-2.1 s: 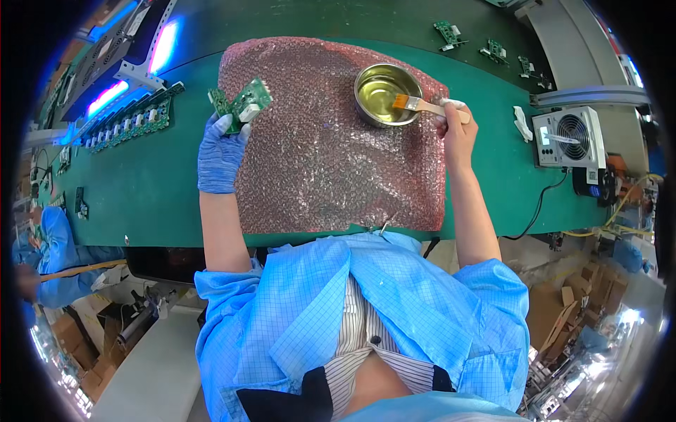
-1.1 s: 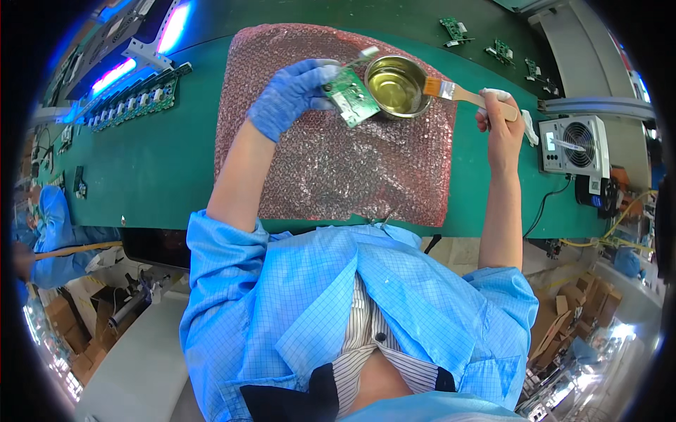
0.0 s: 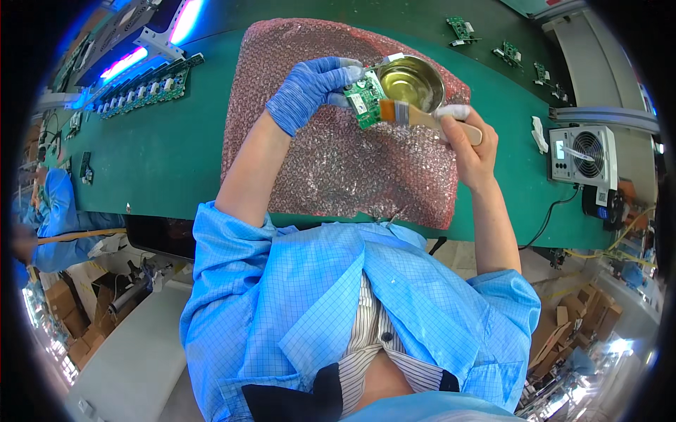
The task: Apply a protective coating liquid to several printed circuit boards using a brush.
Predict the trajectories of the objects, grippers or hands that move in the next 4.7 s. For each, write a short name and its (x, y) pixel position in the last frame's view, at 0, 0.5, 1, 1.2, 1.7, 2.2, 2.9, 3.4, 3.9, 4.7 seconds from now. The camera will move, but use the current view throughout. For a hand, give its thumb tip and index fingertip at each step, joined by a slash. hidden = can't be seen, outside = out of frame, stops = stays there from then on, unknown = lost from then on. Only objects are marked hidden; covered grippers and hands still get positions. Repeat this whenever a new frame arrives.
wooden-handled brush with orange bristles: (425, 119) (410, 130) (408, 123) (427, 106) (422, 103) (408, 104) (466, 110) (469, 124) (442, 108) (476, 108)
green circuit board: (367, 99) (366, 102) (366, 103) (366, 102) (363, 76) (361, 59) (214, 14) stops
green circuit board: (461, 31) (461, 31) (461, 31) (461, 31) (461, 31) (461, 31) (461, 31) outside (288, 1) (375, 77)
left hand: (357, 72)/(360, 67) (357, 77)/(358, 72) (355, 80)/(358, 73) (354, 78)/(357, 71) (343, 65)/(340, 55) (340, 52)/(331, 43) outside (421, 14)/(426, 13) (260, 4)/(267, 3) (339, 62)/(345, 55)
right hand: (443, 125)/(437, 121) (417, 131)/(414, 126) (419, 124)/(415, 118) (441, 112)/(433, 108) (441, 107)/(434, 106) (428, 99)/(424, 103) (490, 122)/(481, 120) (491, 134)/(485, 132) (461, 107)/(457, 111) (502, 111)/(494, 109)

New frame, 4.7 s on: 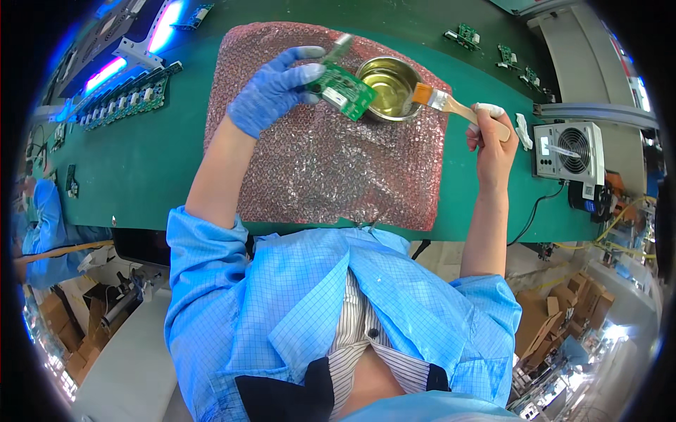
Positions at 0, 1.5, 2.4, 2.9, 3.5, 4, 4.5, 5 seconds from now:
wooden-handled brush with orange bristles: (457, 109) (379, 116) (403, 100) (381, 112) (449, 102) (457, 110) (464, 122) (458, 125)
green circuit board: (344, 90) (342, 102) (339, 79) (332, 66) (252, 16) (260, 5) (227, 7) (204, 11)
left hand: (315, 67)/(322, 59) (335, 73)/(338, 67) (321, 69)/(319, 57) (308, 57)/(304, 48) (233, 35)/(262, 26) (242, 17)/(266, 11) (213, 11)/(214, 16) (436, 37)/(424, 31)
right hand: (484, 112)/(476, 110) (390, 121)/(386, 113) (423, 106)/(418, 102) (410, 105)/(405, 104) (475, 118)/(468, 112) (480, 124)/(473, 120) (482, 140)/(476, 134) (478, 142)/(471, 135)

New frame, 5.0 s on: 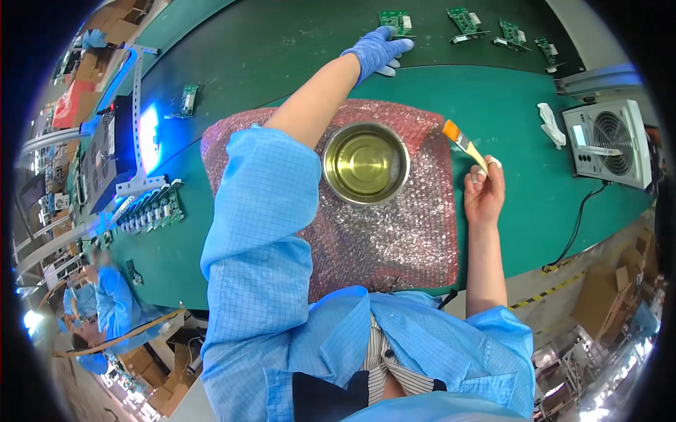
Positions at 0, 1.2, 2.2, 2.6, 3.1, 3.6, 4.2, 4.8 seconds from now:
wooden-handled brush with orange bristles: (470, 150) (424, 153) (371, 187) (386, 215) (361, 217) (377, 199) (374, 180) (429, 152)
green circuit board: (395, 23) (240, 183) (316, 239) (309, 218) (311, 211) (307, 203) (298, 179) (240, 148)
left hand: (411, 44)/(397, 38) (223, 180)/(228, 167) (312, 174)/(326, 152) (298, 165)/(307, 147) (299, 165)/(307, 146) (292, 168)/(299, 147) (279, 165)/(275, 148) (225, 158)/(243, 148)
right hand: (497, 165)/(488, 158) (444, 140)/(437, 140) (391, 191)/(387, 172) (403, 211)/(399, 203) (376, 214)/(375, 204) (399, 195)/(394, 186) (394, 182)/(389, 178) (468, 164)/(458, 159)

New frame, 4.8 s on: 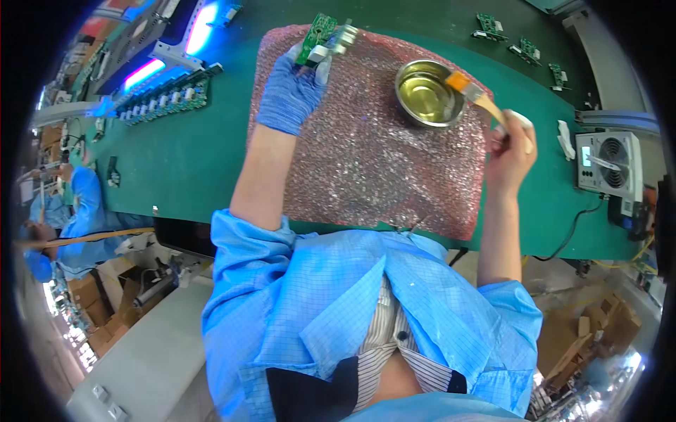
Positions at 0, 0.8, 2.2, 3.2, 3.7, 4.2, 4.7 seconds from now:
wooden-handled brush with orange bristles: (485, 102) (506, 134) (504, 144) (508, 124) (468, 109) (489, 111) (491, 96)
green circuit board: (322, 40) (226, 25) (233, 15) stops
green circuit board: (488, 27) (488, 27) (488, 27) (317, 48) (309, 91) (333, 82) (368, 110)
left hand: (297, 47)/(317, 46) (259, 22)/(259, 25) (489, 42)/(478, 35) (303, 50)/(292, 32) (292, 84)/(301, 79) (308, 75)/(312, 64) (381, 72)/(388, 72)
right hand: (514, 119)/(506, 115) (525, 148)/(519, 143) (522, 161)/(518, 156) (528, 143)/(522, 136) (486, 107)/(482, 107) (507, 110)/(501, 111) (518, 105)/(514, 99)

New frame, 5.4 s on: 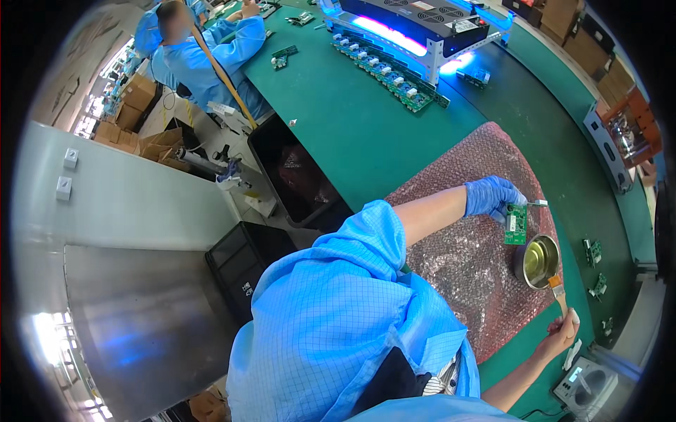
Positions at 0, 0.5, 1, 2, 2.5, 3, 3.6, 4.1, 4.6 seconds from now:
wooden-handled brush with orange bristles: (561, 301) (563, 291) (563, 287) (562, 290) (543, 267) (536, 271) (531, 263) (536, 268) (545, 267)
green circuit board: (517, 228) (513, 214) (506, 214) (509, 224) (512, 246) (512, 247) (515, 241) (514, 243) (531, 221)
right hand: (574, 314)/(571, 310) (575, 307)/(572, 301) (575, 307)/(571, 301) (568, 313)/(568, 306) (549, 284)/(551, 275) (542, 282)/(542, 276) (533, 272)/(533, 265) (548, 280)/(546, 273) (551, 276)/(548, 273)

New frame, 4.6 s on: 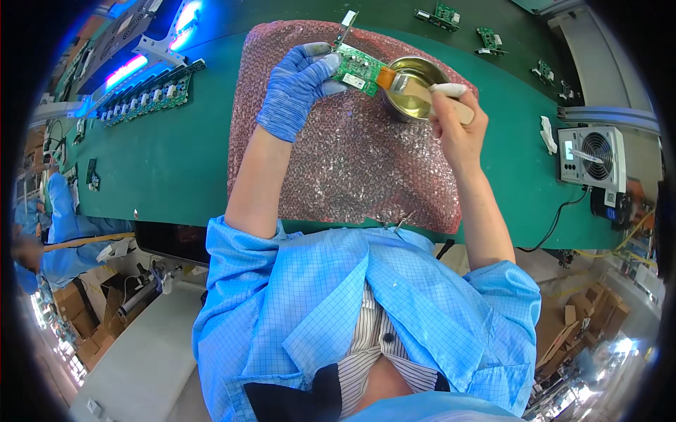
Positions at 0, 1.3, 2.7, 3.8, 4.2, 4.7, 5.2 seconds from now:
wooden-handled brush with orange bristles: (423, 92) (484, 109) (478, 112) (423, 128) (413, 100) (432, 94) (423, 108)
green circuit board: (358, 68) (218, 10) (218, 10) hidden hidden hidden hidden
green circuit board: (444, 16) (444, 16) (339, 63) (370, 104) (374, 107) (370, 105) (367, 75)
left hand: (334, 61)/(329, 50) (388, 1)/(381, 0) (308, 60)/(308, 52) (362, 72)/(363, 68) (368, 74)/(365, 69) (361, 74)/(360, 68) (348, 63)/(342, 56)
right hand: (438, 95)/(434, 94) (508, 120)/(501, 119) (498, 111)/(492, 110) (439, 127)/(435, 121) (428, 105)/(422, 98) (451, 103)/(444, 95) (439, 111)/(434, 107)

